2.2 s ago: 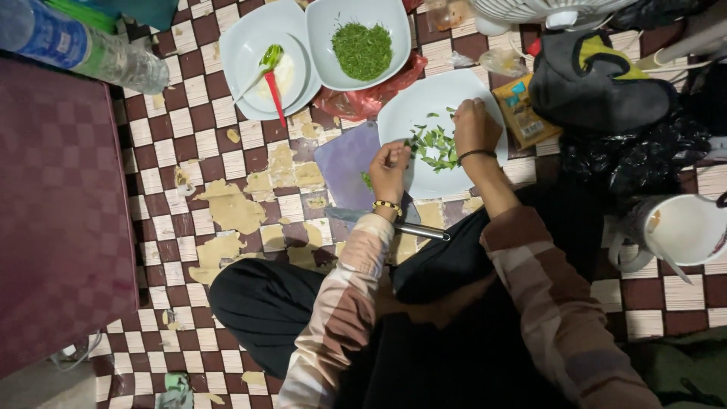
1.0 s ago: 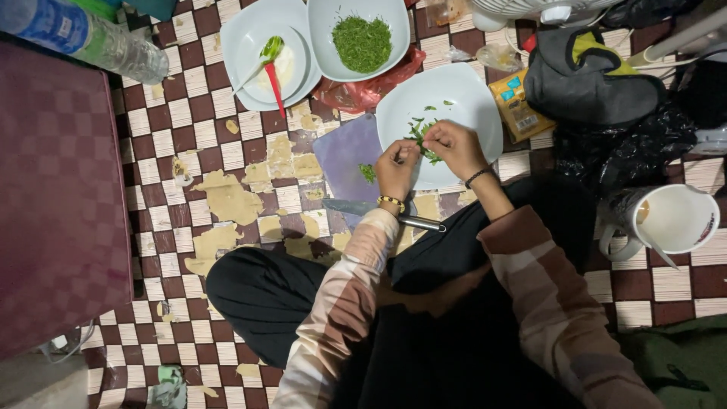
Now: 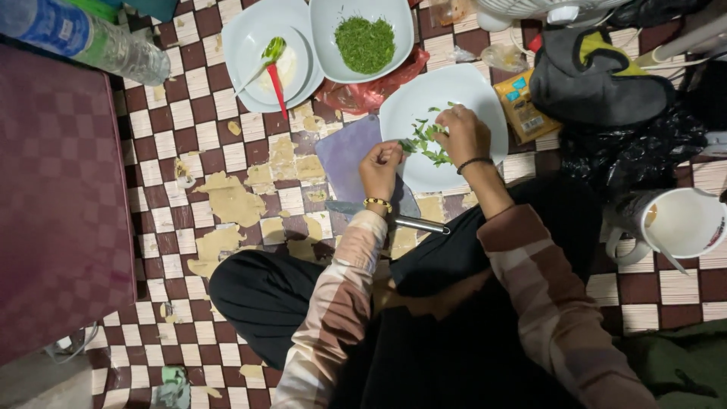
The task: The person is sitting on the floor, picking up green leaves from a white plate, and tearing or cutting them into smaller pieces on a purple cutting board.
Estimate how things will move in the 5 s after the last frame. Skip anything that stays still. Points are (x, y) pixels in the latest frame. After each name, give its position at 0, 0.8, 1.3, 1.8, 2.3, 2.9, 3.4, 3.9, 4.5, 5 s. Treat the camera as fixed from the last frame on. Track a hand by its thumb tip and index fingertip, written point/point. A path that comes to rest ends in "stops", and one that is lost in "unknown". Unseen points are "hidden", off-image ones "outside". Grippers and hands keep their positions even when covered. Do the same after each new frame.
left hand: (399, 149)/(399, 145) (400, 150)/(400, 148) (411, 152)/(411, 148) (415, 150)/(415, 146) (416, 150)/(415, 145) (393, 148)/(392, 144) (394, 148)/(394, 145) (405, 147)/(404, 143) (407, 148)/(405, 144) (415, 151)/(413, 147)
right hand: (437, 137)/(440, 124) (435, 131)/(436, 123) (421, 147)/(417, 143) (417, 150)/(419, 142) (423, 148)/(423, 143) (450, 120)/(448, 121) (440, 122)/(443, 121) (417, 142)/(416, 143) (414, 149)/(414, 150) (419, 151)/(419, 151)

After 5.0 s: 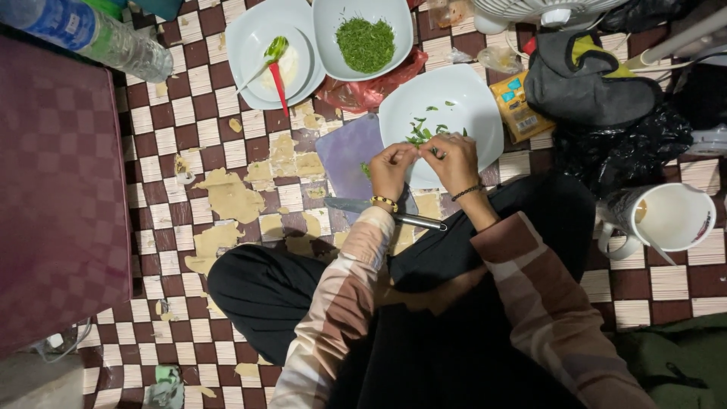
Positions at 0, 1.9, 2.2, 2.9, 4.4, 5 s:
small stack of green leaves: (417, 148) hidden hidden hidden hidden (424, 163)
right hand: (420, 150)/(421, 150) (446, 107)/(449, 106) (446, 107)/(449, 104) (455, 120)/(455, 114) (440, 152)/(440, 144) (432, 163)/(430, 157)

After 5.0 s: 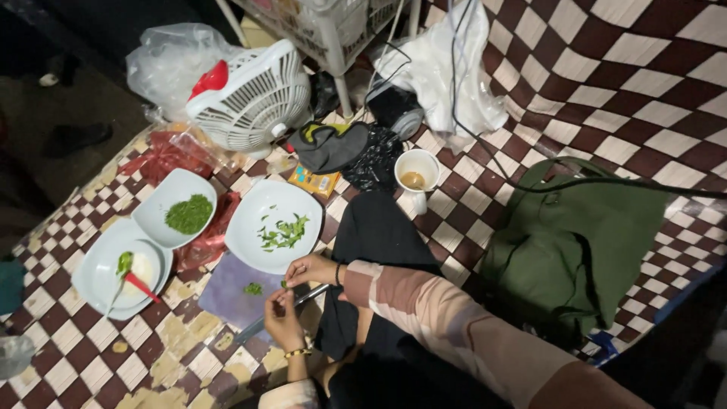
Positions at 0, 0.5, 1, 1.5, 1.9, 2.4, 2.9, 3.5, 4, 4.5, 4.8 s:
small stack of green leaves: (284, 290) (283, 294) (264, 286) (265, 295) (270, 295) (285, 297) (290, 293) (293, 295) (284, 294) stops
left hand: (290, 294)/(286, 292) (286, 293)/(281, 294) (264, 286)/(261, 287) (264, 298)/(261, 297) (268, 297)/(265, 296) (283, 297)/(279, 295) (290, 295)/(287, 292) (288, 296)/(285, 293) stops
right hand: (290, 285)/(286, 282) (288, 293)/(284, 286) (303, 249)/(296, 248) (314, 215)/(314, 219) (308, 230)/(307, 230) (291, 292)/(289, 288) (295, 293)/(294, 291) (296, 286)/(293, 285) (300, 243)/(301, 241) (288, 262)/(287, 261) (286, 291)/(283, 286)

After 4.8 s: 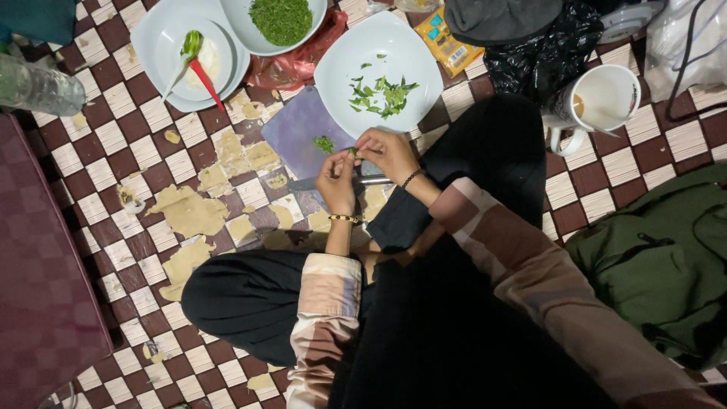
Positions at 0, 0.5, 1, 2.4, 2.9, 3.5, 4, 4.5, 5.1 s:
small stack of green leaves: (353, 153) (355, 156) hidden (319, 179) (319, 180) (320, 178) (351, 159) (356, 161) (359, 165)
left hand: (352, 156)/(348, 152) (354, 160)/(351, 154) (207, 167)/(198, 160) (315, 178)/(314, 174) (314, 178)/(313, 174) (316, 176)/(314, 172) (344, 158)/(341, 154) (353, 160)/(351, 157) (359, 165)/(358, 160)
right hand: (358, 155)/(357, 147) (361, 160)/(362, 156) (435, 28)/(444, 40) (389, 95)/(392, 88) (398, 83)/(397, 82) (387, 92)/(391, 90) (368, 141)/(367, 137) (361, 161)/(359, 156) (364, 162)/(365, 159)

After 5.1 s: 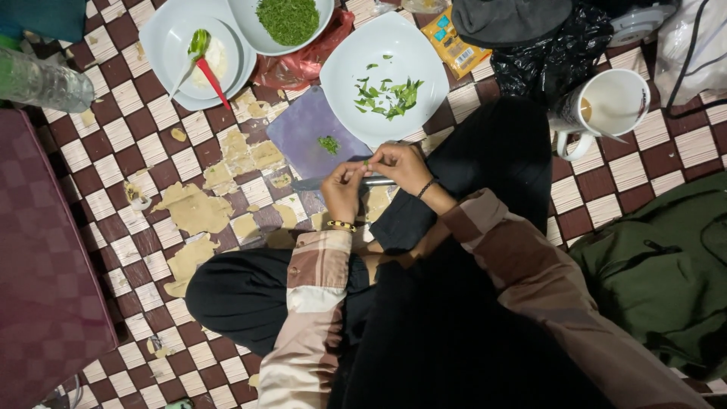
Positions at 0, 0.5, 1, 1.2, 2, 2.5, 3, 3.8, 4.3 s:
right hand: (370, 166)/(371, 163) (403, 92)/(398, 88) (404, 87)/(406, 86) (401, 104)/(405, 103) (389, 130)/(396, 126) (389, 133)/(395, 128) (389, 134)/(394, 129) (388, 135)/(395, 131) (368, 165)/(368, 157)

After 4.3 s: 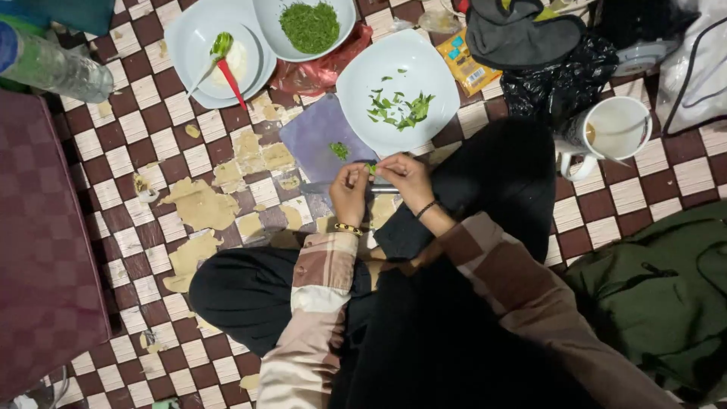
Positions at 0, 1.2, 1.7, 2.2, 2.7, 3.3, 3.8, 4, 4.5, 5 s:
small stack of green leaves: (370, 168) (375, 167) (372, 168) (376, 170) (378, 171) (361, 171) (265, 170) (268, 168) (273, 168) (273, 166)
left hand: (366, 170)/(364, 167) (374, 174)/(371, 166) (370, 172)/(367, 166) (373, 176)/(371, 169) (375, 177)/(374, 170) (352, 176)/(353, 169) (259, 172)/(256, 170) (263, 169)/(258, 167) stops
right hand: (376, 172)/(376, 164) (380, 165)/(378, 167) (374, 174)/(374, 171) (377, 176)/(377, 171) (379, 176)/(378, 172) (381, 183)/(377, 176) (341, 248)/(324, 244) (327, 253)/(314, 239) (295, 235)/(300, 238) (299, 239)/(306, 237)

